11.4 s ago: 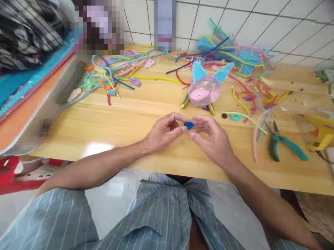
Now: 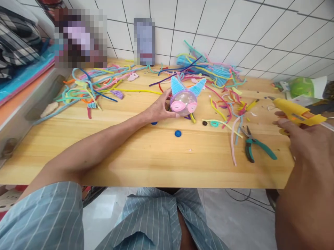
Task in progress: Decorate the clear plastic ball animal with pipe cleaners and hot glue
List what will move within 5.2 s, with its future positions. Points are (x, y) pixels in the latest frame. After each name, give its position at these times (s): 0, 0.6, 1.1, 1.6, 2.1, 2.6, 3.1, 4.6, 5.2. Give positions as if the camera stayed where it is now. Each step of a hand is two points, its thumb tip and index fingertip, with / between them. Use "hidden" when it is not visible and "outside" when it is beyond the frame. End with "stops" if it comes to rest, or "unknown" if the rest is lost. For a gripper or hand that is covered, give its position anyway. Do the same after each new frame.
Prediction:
yellow hot glue gun: (299, 113) (221, 114) (221, 118) (218, 118) stops
left hand: (181, 118)/(178, 92) (183, 116)/(177, 97) stops
right hand: (269, 116)/(275, 118) (214, 119)/(215, 119) (214, 122)/(215, 122) (212, 123)/(215, 122) (212, 123)/(215, 123) (211, 123)/(214, 123) (212, 122)/(214, 124) (212, 122)/(214, 122) (212, 122)/(213, 121)

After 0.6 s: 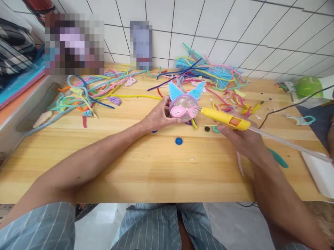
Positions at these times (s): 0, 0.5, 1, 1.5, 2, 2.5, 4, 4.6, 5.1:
yellow hot glue gun: (225, 119) (225, 124) (222, 124) stops

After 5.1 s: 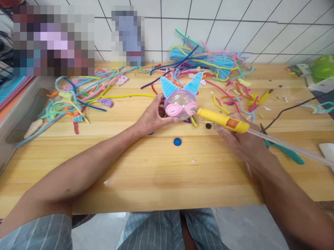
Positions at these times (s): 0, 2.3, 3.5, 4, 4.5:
yellow hot glue gun: (223, 121) (228, 123) (224, 123) (224, 122) (235, 119)
left hand: (180, 122)/(172, 100) (255, 150)/(265, 149) (258, 147)/(261, 156) (261, 146)/(259, 152) (292, 158)/(259, 166)

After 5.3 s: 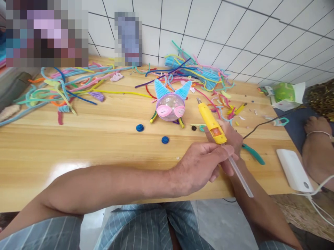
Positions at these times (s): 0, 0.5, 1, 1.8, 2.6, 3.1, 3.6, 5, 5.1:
yellow hot glue gun: (211, 123) (212, 123) (214, 121) (214, 123) (213, 123) (214, 122) (213, 122) (205, 128) (205, 128)
left hand: (234, 146)/(237, 164) (233, 146)/(235, 163) (254, 188)/(236, 191) (203, 205)/(192, 206) (203, 205)/(191, 206) (203, 205)/(192, 206) (202, 171)/(191, 178) (180, 119)/(177, 94) (180, 119)/(177, 94)
right hand: (206, 128)/(205, 123) (206, 128)/(205, 122) (203, 130)/(201, 128) (200, 129)/(206, 131) (199, 128)/(208, 134) (200, 128)/(208, 135) (200, 129)/(204, 131) (196, 132)/(197, 131) (197, 133)/(198, 132)

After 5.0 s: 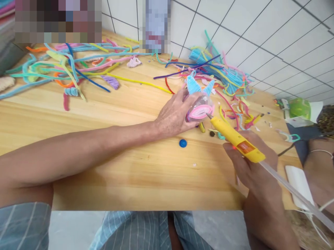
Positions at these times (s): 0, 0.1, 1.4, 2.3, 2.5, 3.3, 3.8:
yellow hot glue gun: (237, 140) (236, 140) (226, 143) (227, 142) (230, 142) (227, 142) (229, 141)

